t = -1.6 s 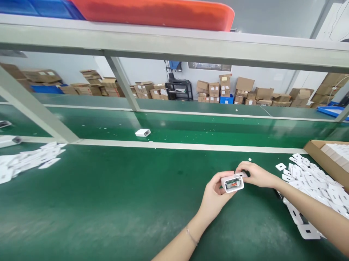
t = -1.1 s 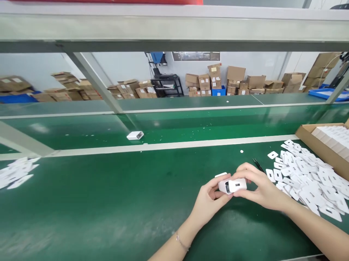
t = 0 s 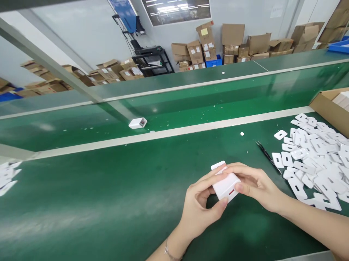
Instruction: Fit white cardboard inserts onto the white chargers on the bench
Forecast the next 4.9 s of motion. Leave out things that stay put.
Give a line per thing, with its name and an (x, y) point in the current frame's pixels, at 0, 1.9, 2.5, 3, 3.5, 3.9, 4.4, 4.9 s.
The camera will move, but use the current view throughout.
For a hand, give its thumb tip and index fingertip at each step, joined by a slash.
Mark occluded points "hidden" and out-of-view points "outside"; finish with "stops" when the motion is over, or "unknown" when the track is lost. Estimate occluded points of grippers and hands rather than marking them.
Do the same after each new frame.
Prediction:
white charger: (226, 186) outside hidden hidden hidden hidden hidden hidden
white charger: (138, 123) (138, 123) (138, 123) (146, 105) hidden hidden hidden (221, 181)
white slotted insert: (218, 165) (218, 165) (218, 165) (218, 165) (218, 165) (219, 167) (225, 179) (227, 182)
right hand: (236, 187)/(223, 175) outside (284, 107)/(278, 103) (186, 118)/(184, 112) (201, 175)/(175, 160) (219, 171)/(217, 167) (232, 185)/(218, 177) (231, 186)/(219, 175)

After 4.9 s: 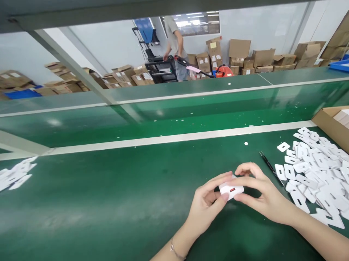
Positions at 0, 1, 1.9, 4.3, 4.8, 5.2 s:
right hand: (236, 195)/(226, 183) (231, 195)/(224, 169) (238, 171)/(225, 169) outside (300, 152)/(295, 151) (300, 156)/(295, 147)

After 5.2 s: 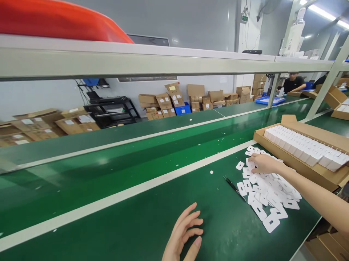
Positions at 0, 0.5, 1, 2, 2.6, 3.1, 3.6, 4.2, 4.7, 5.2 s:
white slotted insert: hidden (204, 232) (199, 238) (199, 229) (202, 229) (200, 230) (198, 230) (181, 242) (185, 246) (171, 248)
white slotted insert: hidden hidden hidden hidden hidden hidden hidden hidden (201, 227) (188, 222)
right hand: (252, 170)/(248, 163) (209, 244)/(192, 226) (206, 248)/(194, 223) (206, 241)/(195, 214) (205, 236)/(197, 221) (213, 210)/(203, 203) (201, 240)/(192, 225) (248, 167)/(254, 170) (206, 230)/(197, 229) (207, 216)/(195, 203)

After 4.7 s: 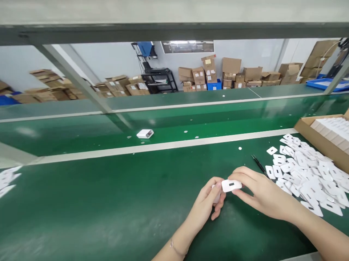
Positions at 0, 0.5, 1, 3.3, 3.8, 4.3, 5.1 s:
white charger: (145, 134) (145, 134) (145, 134) (212, 133) (223, 174) (222, 175) (226, 170)
white slotted insert: (216, 194) (206, 189) (214, 190) hidden (215, 189) (218, 195) (206, 186)
white slotted insert: (232, 185) (220, 177) (229, 185) (247, 164) (234, 180) (230, 178) (229, 183)
left hand: (223, 181)/(224, 190) (217, 180)/(214, 193) (225, 183)/(221, 197) (209, 140)/(204, 130) (224, 177)/(215, 174) (222, 185)/(219, 178) (226, 180)/(219, 175)
right hand: (236, 189)/(228, 186) (235, 179)/(226, 166) (235, 182)/(225, 178) (247, 164)/(239, 163) (232, 187)/(226, 172) (230, 183)/(223, 172) (234, 185)/(223, 176)

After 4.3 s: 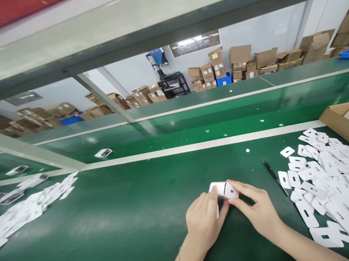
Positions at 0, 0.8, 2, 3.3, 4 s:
white slotted insert: (217, 211) (206, 198) (207, 203) (208, 200) (211, 204)
white slotted insert: (232, 191) (230, 196) (231, 200) (230, 197) (234, 197)
left hand: (224, 198)/(219, 190) (227, 193)/(221, 185) (227, 198)/(223, 181) (227, 193)/(223, 180) (229, 198)/(226, 183)
right hand: (232, 196)/(224, 183) (237, 198)/(223, 188) (234, 197)/(223, 189) (232, 193)/(226, 191) (235, 191)/(226, 192)

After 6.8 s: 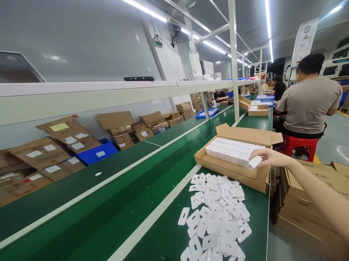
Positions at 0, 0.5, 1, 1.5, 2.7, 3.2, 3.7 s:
white charger: (255, 162) outside hidden outside (255, 165) (258, 169) hidden
right hand: (257, 167)/(250, 162) outside unknown

